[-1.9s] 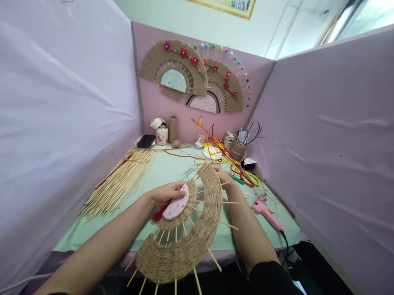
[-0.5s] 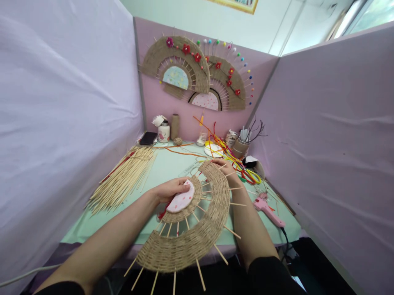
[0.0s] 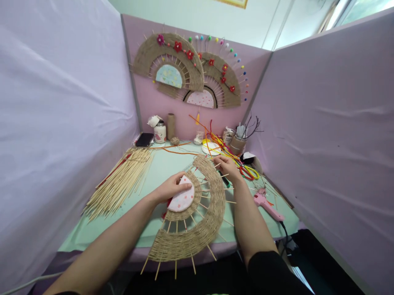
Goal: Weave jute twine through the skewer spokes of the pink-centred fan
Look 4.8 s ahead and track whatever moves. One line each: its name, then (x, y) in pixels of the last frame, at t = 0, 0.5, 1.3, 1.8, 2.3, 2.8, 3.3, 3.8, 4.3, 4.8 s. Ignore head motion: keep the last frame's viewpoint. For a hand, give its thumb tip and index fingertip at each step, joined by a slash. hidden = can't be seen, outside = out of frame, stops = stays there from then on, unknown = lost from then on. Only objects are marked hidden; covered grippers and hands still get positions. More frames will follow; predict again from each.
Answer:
pink-centred woven jute fan: (193, 208) (192, 202) (194, 196) (191, 200) (187, 203) (186, 202) (184, 200) (181, 197) (180, 192) (188, 187)
jute twine strand: (215, 160) (217, 162) (211, 163) (206, 168) (201, 169) (203, 173) (205, 172) (206, 171) (203, 173) (205, 167)
left hand: (193, 187)/(192, 181) (190, 182)/(186, 180) (188, 176)/(184, 175) (177, 151)/(176, 158) (175, 152)/(175, 154) (171, 154)/(171, 156) (167, 153)/(167, 156) (161, 151)/(160, 153) (155, 150)/(157, 151) (163, 150)/(169, 151)
right hand: (215, 159)/(213, 162) (219, 155)/(214, 160) (210, 164)/(205, 166) (205, 171)/(200, 171) (202, 172)/(197, 170) (205, 166)/(199, 170) (206, 164)/(202, 170) (207, 163)/(203, 166) (203, 165)/(199, 169) (203, 165)/(207, 170)

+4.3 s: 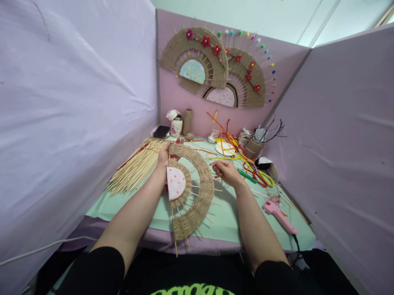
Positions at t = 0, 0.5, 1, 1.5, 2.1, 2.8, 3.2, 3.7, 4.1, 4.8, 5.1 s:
pink-centred woven jute fan: (190, 184) (198, 180) (204, 169) (200, 160) (196, 150) (192, 147) (202, 159) (196, 151) stops
jute twine strand: (215, 169) (217, 163) (228, 160) (231, 160) (227, 161) (223, 166) (231, 161) stops
left hand: (172, 140)/(174, 141) (179, 141)/(185, 143) (197, 162)/(197, 162) (193, 155)/(193, 155) (186, 147)/(186, 147) (179, 142)/(180, 143) (192, 154)/(193, 154) (186, 147)/(186, 148) stops
right hand: (216, 161)/(211, 165) (216, 161)/(219, 166) (230, 154)/(225, 161) (234, 152)/(230, 158) (230, 155)/(222, 159) (222, 175)/(222, 159) (226, 160)/(222, 147) (230, 154)/(226, 152) (232, 154)/(230, 153) (227, 156)/(224, 152) (227, 156)/(224, 154)

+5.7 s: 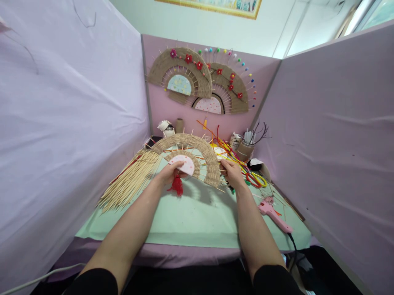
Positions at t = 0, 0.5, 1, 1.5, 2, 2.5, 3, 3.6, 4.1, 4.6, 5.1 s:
pink-centred woven jute fan: (187, 157) (182, 153) (178, 149) (178, 149) (174, 147) (174, 145) (175, 147) (173, 148) (172, 149) (177, 151) (177, 151)
jute twine strand: (222, 166) (223, 165) (223, 166) (222, 166) (221, 166) (216, 167) stops
left hand: (184, 163)/(186, 162) (182, 159)/(181, 158) (178, 156)/(178, 156) (178, 155)/(178, 155) (176, 154)/(175, 153) (175, 153)/(174, 152) (174, 153)/(175, 153) (173, 155)/(173, 153) (171, 155)/(171, 154) stops
right hand: (222, 159)/(219, 165) (225, 157)/(222, 161) (227, 157)/(221, 157) (226, 157)/(216, 160) (222, 158)/(219, 163) (216, 162)/(214, 161) (213, 163)/(211, 166) (215, 163)/(216, 165) (213, 166)/(211, 167) (210, 167)/(208, 171) (213, 164)/(212, 166)

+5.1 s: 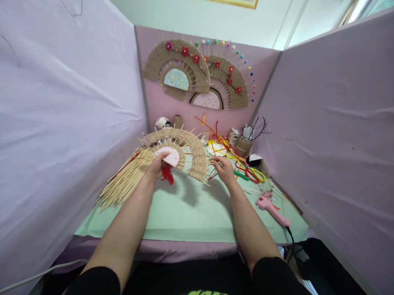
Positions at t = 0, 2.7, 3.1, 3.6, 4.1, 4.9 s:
pink-centred woven jute fan: (175, 148) (182, 159) (183, 162) (182, 163) (184, 167) (189, 166)
left hand: (169, 153)/(170, 154) (174, 158)/(176, 158) (173, 162)/(175, 162) (172, 162)/(173, 162) (174, 166)/(176, 165) (179, 158)/(179, 159)
right hand: (212, 161)/(210, 162) (208, 164)/(207, 170) (209, 167)/(209, 169) (215, 164)/(216, 161) (215, 162)/(216, 159) (213, 161)/(213, 164)

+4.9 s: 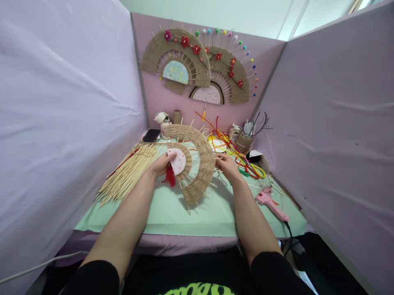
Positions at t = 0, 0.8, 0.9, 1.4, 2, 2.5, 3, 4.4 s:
pink-centred woven jute fan: (189, 161) (187, 171) (187, 172) (189, 171) (185, 184) (182, 186) (181, 189) (186, 205)
left hand: (178, 154)/(178, 155) (180, 159)/(181, 161) (181, 159)/(181, 161) (180, 158)/(181, 160) (182, 168)/(180, 171) (182, 170)/(179, 173) (183, 173)/(181, 175) (188, 187)/(187, 187)
right hand: (213, 157)/(213, 160) (223, 152)/(221, 149) (224, 151)/(221, 150) (215, 156)/(212, 156) (210, 164)/(209, 168) (213, 164)/(211, 165) (218, 158)/(215, 155) (218, 158)/(216, 156)

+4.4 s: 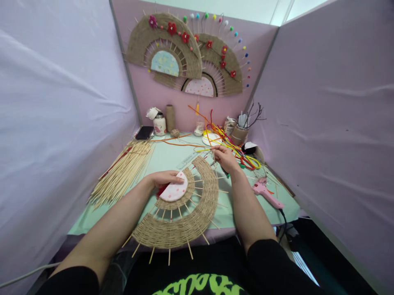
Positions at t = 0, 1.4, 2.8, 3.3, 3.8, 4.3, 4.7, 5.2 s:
pink-centred woven jute fan: (183, 202) (186, 216) (190, 204) (191, 197) (190, 192) (190, 188) (193, 184) (196, 180)
jute twine strand: (213, 155) (206, 160) (213, 153) (214, 152) (217, 152) (218, 152) (220, 149) (214, 152)
left hand: (184, 183)/(183, 184) (187, 196)/(186, 198) (186, 186)/(185, 187) (189, 181)/(187, 181) (189, 174)/(187, 176) (187, 172)/(186, 172) stops
right hand: (213, 152)/(211, 150) (206, 163)/(205, 161) (218, 145)/(205, 151) (216, 145)/(209, 152) (218, 144)/(214, 150) (220, 143)/(218, 151) (225, 141)/(214, 148) (212, 151)/(210, 155)

